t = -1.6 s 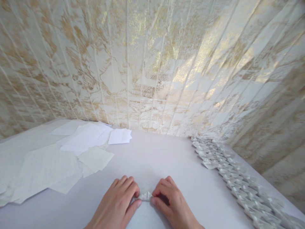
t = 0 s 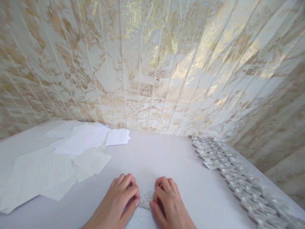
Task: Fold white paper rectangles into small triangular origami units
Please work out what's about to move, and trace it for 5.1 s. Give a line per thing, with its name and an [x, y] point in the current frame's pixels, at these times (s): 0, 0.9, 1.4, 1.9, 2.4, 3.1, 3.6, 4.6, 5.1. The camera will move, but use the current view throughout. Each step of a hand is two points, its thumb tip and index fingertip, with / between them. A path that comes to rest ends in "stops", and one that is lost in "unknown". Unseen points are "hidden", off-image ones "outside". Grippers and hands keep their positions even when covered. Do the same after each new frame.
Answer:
small folded paper origami piece: [145, 200] [146, 199] [147, 203] [146, 200] [152, 207] outside outside outside outside
left hand: [137, 197]/[137, 205] [135, 199]/[143, 200] [138, 207]/[145, 204] [141, 197]/[143, 205] [155, 215]/[154, 208] outside outside/[163, 221] outside/[154, 206] outside
right hand: [155, 203]/[154, 207] [150, 203]/[150, 197] [163, 205]/[150, 198] [153, 206]/[144, 202] [149, 214]/[151, 203] outside/[146, 224] outside/[146, 212] outside outside

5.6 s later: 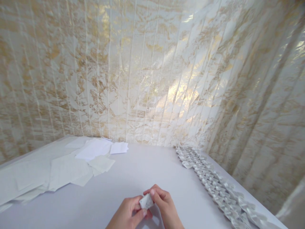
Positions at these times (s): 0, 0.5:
left hand: [152, 210]/[154, 210] [153, 203]/[154, 223]
right hand: [151, 190]/[144, 199] [146, 194]/[146, 206]

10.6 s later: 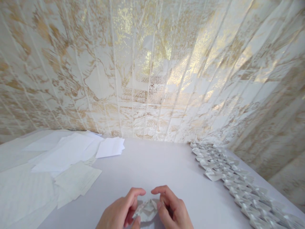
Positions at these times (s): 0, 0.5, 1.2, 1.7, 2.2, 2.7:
right hand: [155, 202]/[151, 197] [154, 210]/[147, 201] [158, 215]/[148, 195] [158, 212]/[149, 193] [157, 213]/[148, 195] [156, 215]/[146, 209]

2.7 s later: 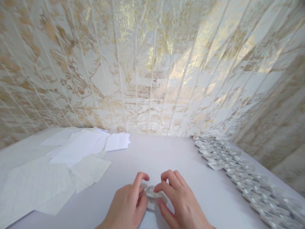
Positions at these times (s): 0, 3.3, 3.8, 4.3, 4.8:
white paper rectangle with writing: hidden hidden hidden [71, 208] [154, 197]
left hand: [141, 193]/[150, 184] [65, 195]/[78, 173] unknown

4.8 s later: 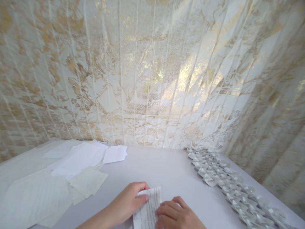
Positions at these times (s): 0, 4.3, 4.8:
white paper rectangle with writing: [147, 209] [151, 202] [143, 198]
right hand: [157, 227]/[158, 226] [173, 212]/[153, 189] [161, 227]/[152, 188]

